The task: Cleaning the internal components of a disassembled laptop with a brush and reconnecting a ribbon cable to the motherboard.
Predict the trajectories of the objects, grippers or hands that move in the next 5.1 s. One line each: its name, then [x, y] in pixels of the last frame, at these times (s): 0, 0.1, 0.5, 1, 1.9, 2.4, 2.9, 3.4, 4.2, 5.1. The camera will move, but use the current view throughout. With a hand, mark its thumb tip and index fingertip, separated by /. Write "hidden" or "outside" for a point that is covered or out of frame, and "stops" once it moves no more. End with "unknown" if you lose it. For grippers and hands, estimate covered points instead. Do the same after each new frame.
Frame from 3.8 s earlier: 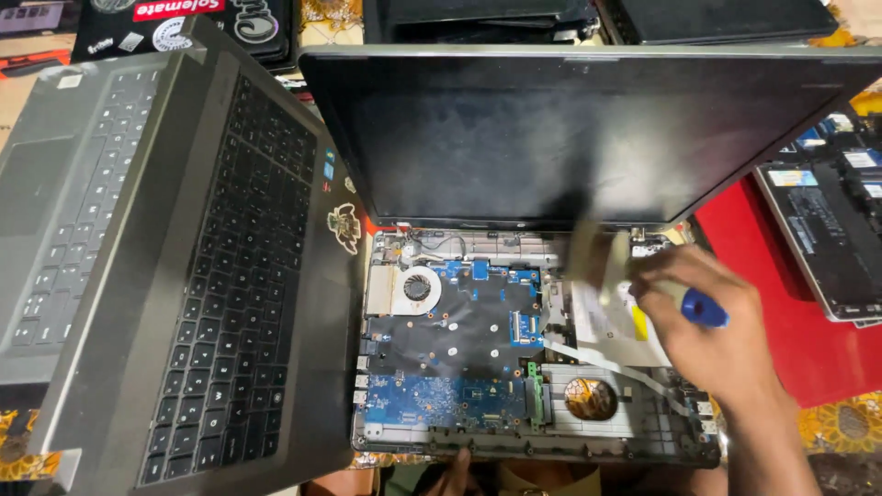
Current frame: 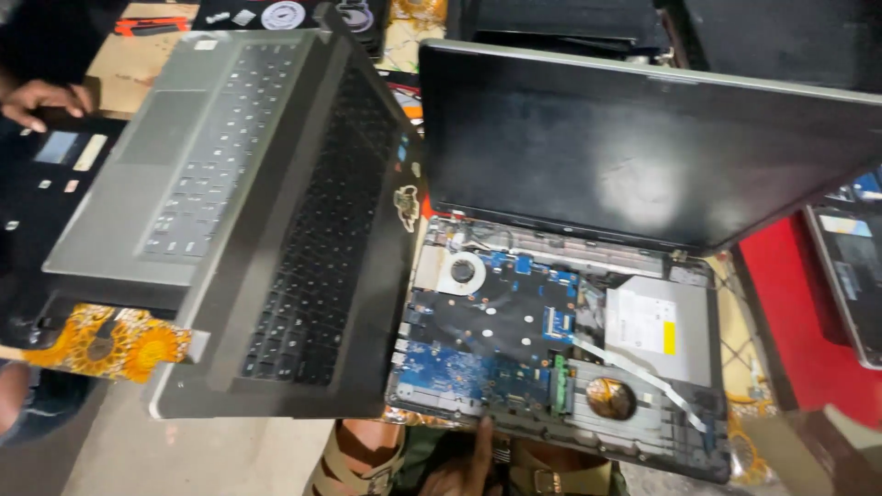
paintbrush with cream and blue handle: hidden [860, 461] [755, 379] [746, 374] stops
short white ribbon cable with connector board: [590, 295] [590, 295] [590, 295] [589, 320] [555, 449] outside outside [554, 494] [565, 495] [549, 456]
left hand: [503, 488]/[492, 416] [504, 489]/[491, 418] [499, 493]/[479, 416] [498, 494]/[482, 415] [560, 448]/[574, 443] [547, 489]/[546, 493] [538, 486]/[552, 484] [545, 493]/[552, 485] [549, 490]/[560, 483] [546, 456]/[541, 464]

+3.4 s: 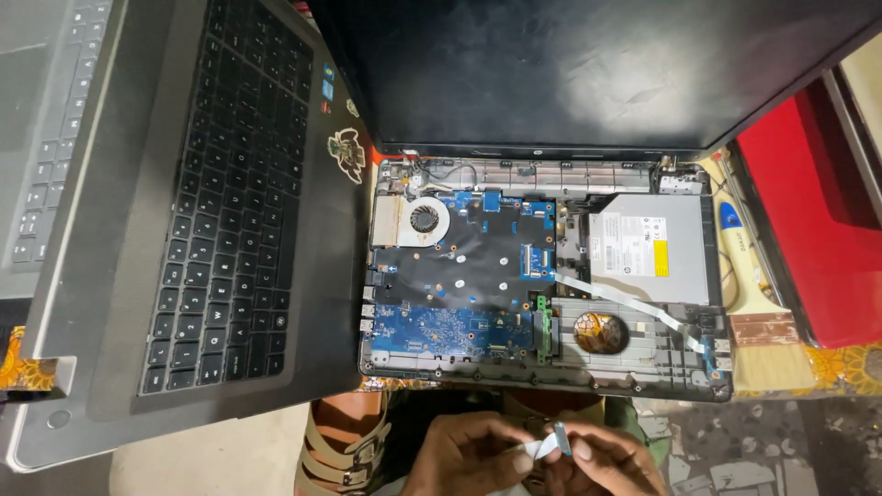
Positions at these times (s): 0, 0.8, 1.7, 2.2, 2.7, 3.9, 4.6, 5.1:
short white ribbon cable with connector board: [549, 444] [556, 451] [538, 410] [552, 276] [543, 251] [545, 249] [546, 252] [554, 257]
left hand: [533, 454]/[541, 441] [537, 451]/[552, 436] [532, 415]/[528, 420] [522, 286]/[533, 284] [534, 255]/[529, 251] [529, 245]/[533, 249] [538, 258]/[529, 249] [539, 252]/[529, 247]
right hand: [573, 446]/[551, 429] [559, 471]/[557, 448] [546, 429]/[547, 403] [577, 275]/[570, 261] [557, 257]/[546, 245] [563, 266]/[541, 245] [566, 266]/[544, 237] [564, 268]/[553, 253]

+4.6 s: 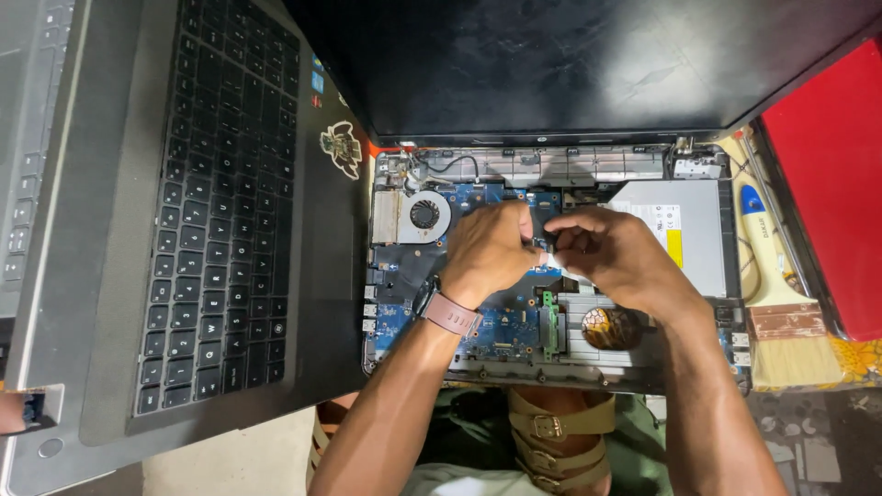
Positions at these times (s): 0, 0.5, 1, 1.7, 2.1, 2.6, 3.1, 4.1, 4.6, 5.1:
short white ribbon cable with connector board: [547, 249] [554, 254] [554, 253] [557, 255] [557, 257] [556, 256] [556, 259] [555, 255] [556, 253] [601, 226]
left hand: [538, 256]/[529, 246] [539, 249]/[528, 245] [540, 247]/[528, 245] [544, 251]/[525, 250] [546, 247]/[523, 252] [539, 255]/[526, 255] [529, 250]/[525, 254] [537, 250]/[528, 253] [539, 248]/[530, 251] [528, 234]/[523, 248]
right hand: [568, 263]/[545, 233] [566, 266]/[555, 250] [565, 266]/[560, 262] [559, 267]/[558, 262] [558, 267]/[559, 265] [555, 263]/[559, 264] [562, 263]/[557, 260] [571, 264]/[557, 255] [577, 262]/[554, 257] [609, 249]/[593, 225]

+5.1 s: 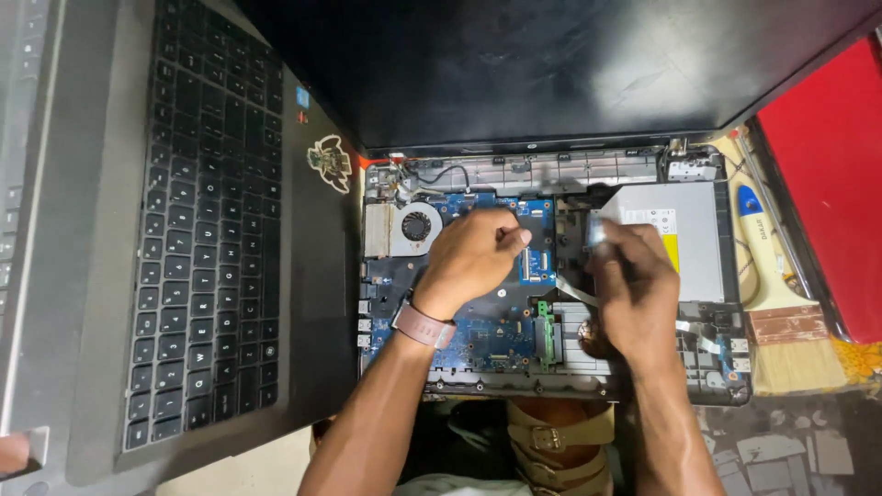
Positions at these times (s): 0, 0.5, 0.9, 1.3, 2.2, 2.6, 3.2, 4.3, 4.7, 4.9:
short white ribbon cable with connector board: [595, 231] [625, 231] [632, 226] [645, 223] [624, 222] [621, 250] [586, 264] [580, 251] [575, 256] [573, 264]
left hand: [521, 242]/[517, 256] [526, 232]/[518, 253] [522, 237]/[516, 254] [523, 238]/[514, 255] [523, 247]/[516, 262] [524, 254]/[510, 261] [574, 250]/[591, 245] [554, 244]/[586, 244] [546, 252]/[577, 240] [546, 258]/[574, 242]
right hand: [603, 255]/[586, 231] [629, 233]/[625, 222] [637, 235]/[648, 216] [642, 234]/[663, 208] [630, 237]/[640, 223] [641, 256]/[630, 250] [602, 272]/[604, 257] [596, 258]/[598, 242] [606, 265]/[596, 245] [606, 273]/[586, 257]

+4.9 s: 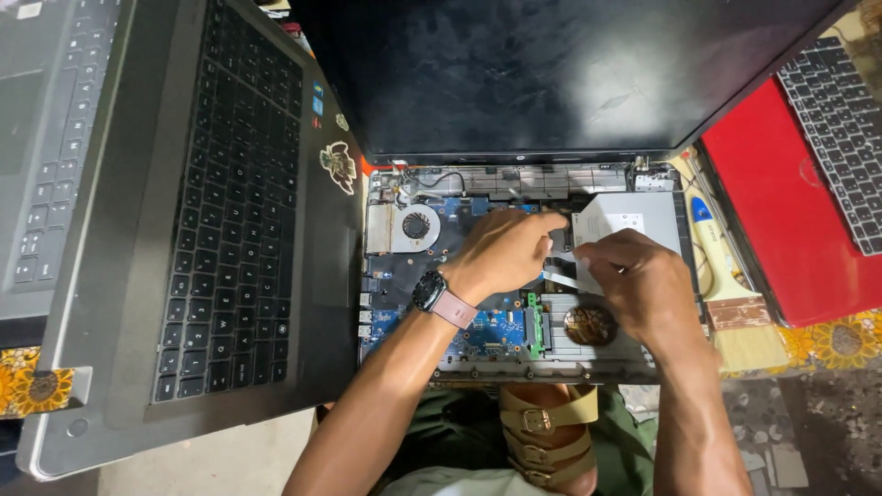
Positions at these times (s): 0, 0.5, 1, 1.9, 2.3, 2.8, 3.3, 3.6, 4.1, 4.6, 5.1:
short white ribbon cable with connector board: [565, 254] [564, 254] [567, 254] [571, 218] [562, 224] [565, 235] [558, 239] [557, 233] [570, 241] [575, 245] [567, 233]
left hand: [542, 247]/[565, 235] [538, 260]/[574, 239] [535, 247]/[566, 238] [519, 218]/[545, 208] [545, 227]/[554, 223] [548, 233]/[548, 236] [548, 238]/[543, 239] [551, 241]/[553, 239] [558, 237]/[568, 235] [562, 237]/[561, 233] [549, 233]/[556, 239]
right hand: [594, 261]/[576, 247] [578, 272]/[563, 264] [575, 282]/[565, 272] [582, 246]/[576, 236] [577, 234]/[572, 223] [574, 233]/[572, 228] [567, 232]/[562, 233] [574, 238]/[571, 234] [587, 253]/[586, 248] [569, 256]/[577, 243] [576, 245]/[579, 246]

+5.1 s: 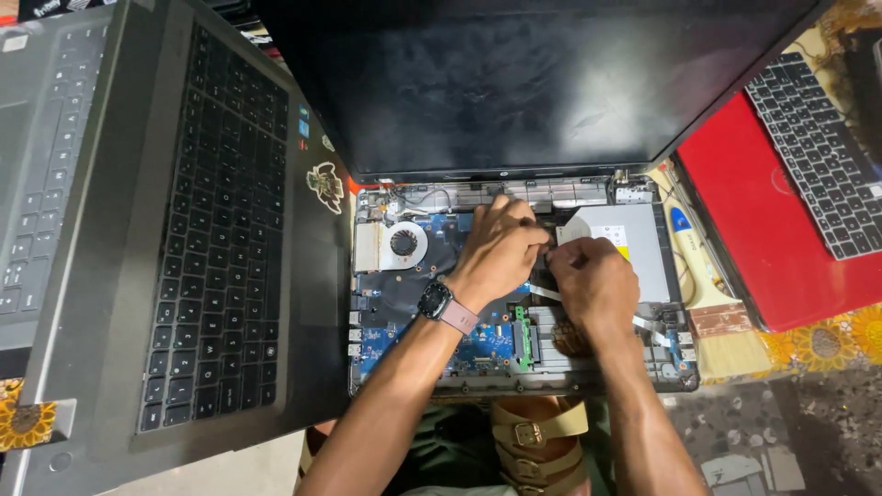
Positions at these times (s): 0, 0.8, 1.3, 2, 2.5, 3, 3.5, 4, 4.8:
left hand: [532, 246]/[540, 252] [548, 250]/[537, 251] [540, 252]/[541, 246] [527, 280]/[557, 245] [535, 253]/[533, 241] [546, 247]/[544, 246] [538, 271]/[539, 254] [502, 284]/[516, 262] [541, 247]/[535, 240]
right hand: [559, 257]/[562, 258] [559, 261]/[563, 264] [560, 263]/[563, 262] [559, 249]/[560, 245] [561, 254]/[555, 247] [558, 258]/[553, 250] [564, 252]/[556, 239] [563, 263]/[562, 243] [554, 268]/[554, 257]

